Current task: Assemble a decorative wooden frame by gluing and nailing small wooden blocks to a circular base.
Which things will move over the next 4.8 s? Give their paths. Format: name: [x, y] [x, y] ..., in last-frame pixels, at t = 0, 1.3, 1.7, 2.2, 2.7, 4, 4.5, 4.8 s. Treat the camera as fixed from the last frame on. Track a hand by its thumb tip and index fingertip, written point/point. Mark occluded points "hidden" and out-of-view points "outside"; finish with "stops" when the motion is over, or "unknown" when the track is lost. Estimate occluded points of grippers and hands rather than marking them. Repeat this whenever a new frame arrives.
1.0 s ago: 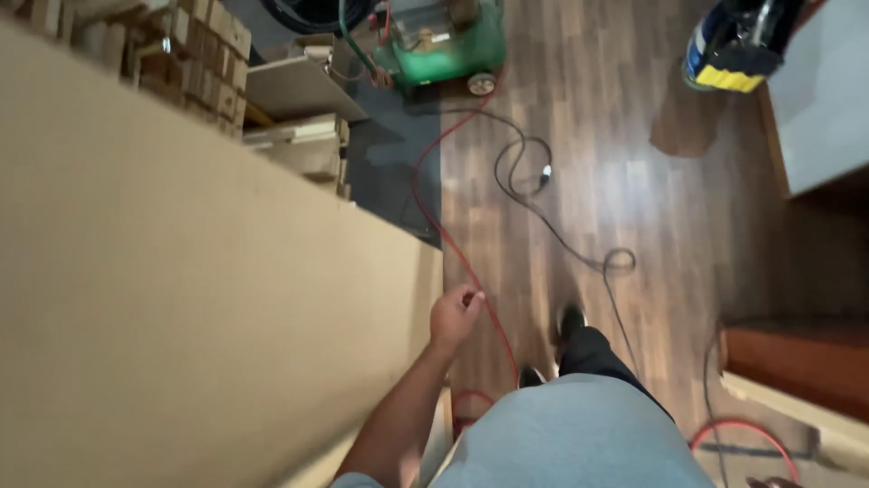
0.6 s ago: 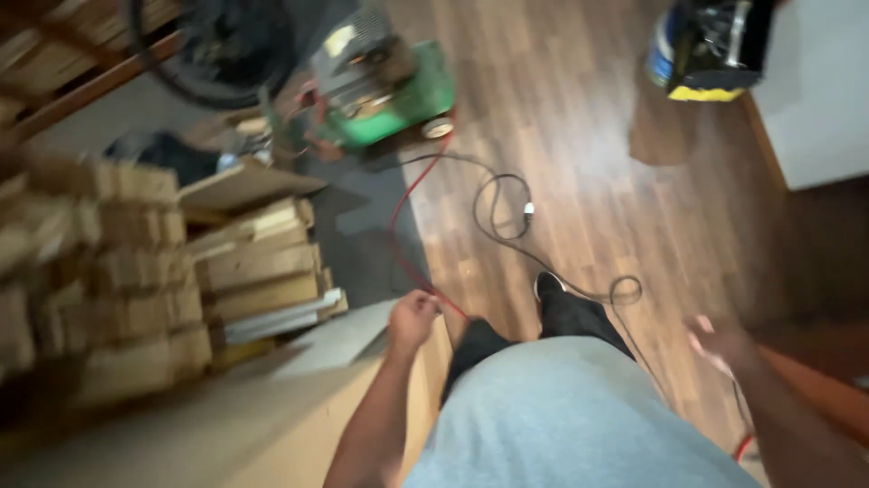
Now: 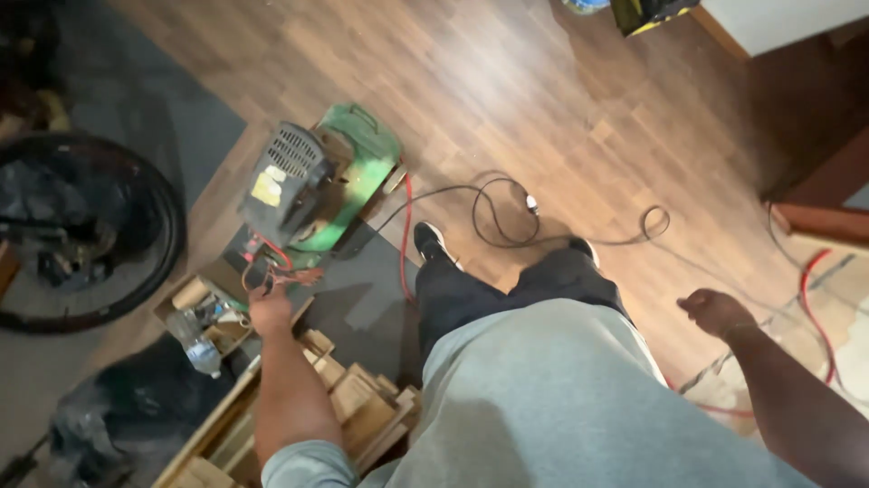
white plug on black power cord: [531, 202] [531, 202] [493, 194] [482, 178] [448, 206] [422, 129] [419, 157] [418, 159]
black connector on black extension cord: [534, 211] [534, 211] [498, 205] [490, 188] [465, 219] [467, 200] [449, 194] [453, 198]
left hand: [282, 282]/[265, 293] [245, 244]/[240, 249] [238, 249]/[242, 259] [235, 248]/[233, 257] [407, 210]/[412, 201] [403, 79]/[415, 98] [387, 101]/[405, 126] [385, 102]/[404, 128]
right hand: [677, 300]/[686, 316] [503, 209]/[510, 218] [480, 186]/[493, 187] [478, 165]/[485, 161] [446, 190]/[460, 176] [451, 217]/[463, 251] [427, 213]/[443, 235] [427, 216]/[443, 234]

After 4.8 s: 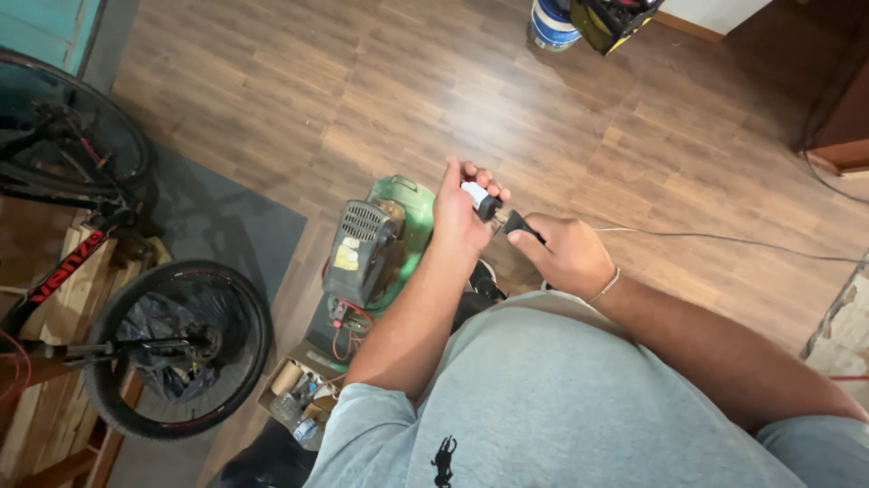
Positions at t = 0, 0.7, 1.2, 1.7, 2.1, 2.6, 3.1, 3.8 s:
white plug on black power cord: [477, 198] [483, 198] [487, 202] [493, 201] [490, 215] [481, 284] [466, 299] hidden
black connector on black extension cord: [515, 222] [518, 222] [515, 223] [513, 219] [506, 232] [507, 282] [477, 297] [535, 261]
left hand: [452, 156]/[474, 170] [453, 155]/[476, 171] [449, 161]/[478, 184] [459, 166]/[487, 189] [472, 185]/[492, 201] [499, 291]/[480, 272] [493, 312]/[486, 298] [339, 202]/[342, 207]
right hand: [513, 231]/[528, 244] [519, 234]/[534, 242] [515, 233]/[534, 246] [508, 229]/[530, 244] [502, 239]/[517, 252] [514, 287]/[537, 281] [492, 308]/[513, 290] [548, 266]/[551, 259]

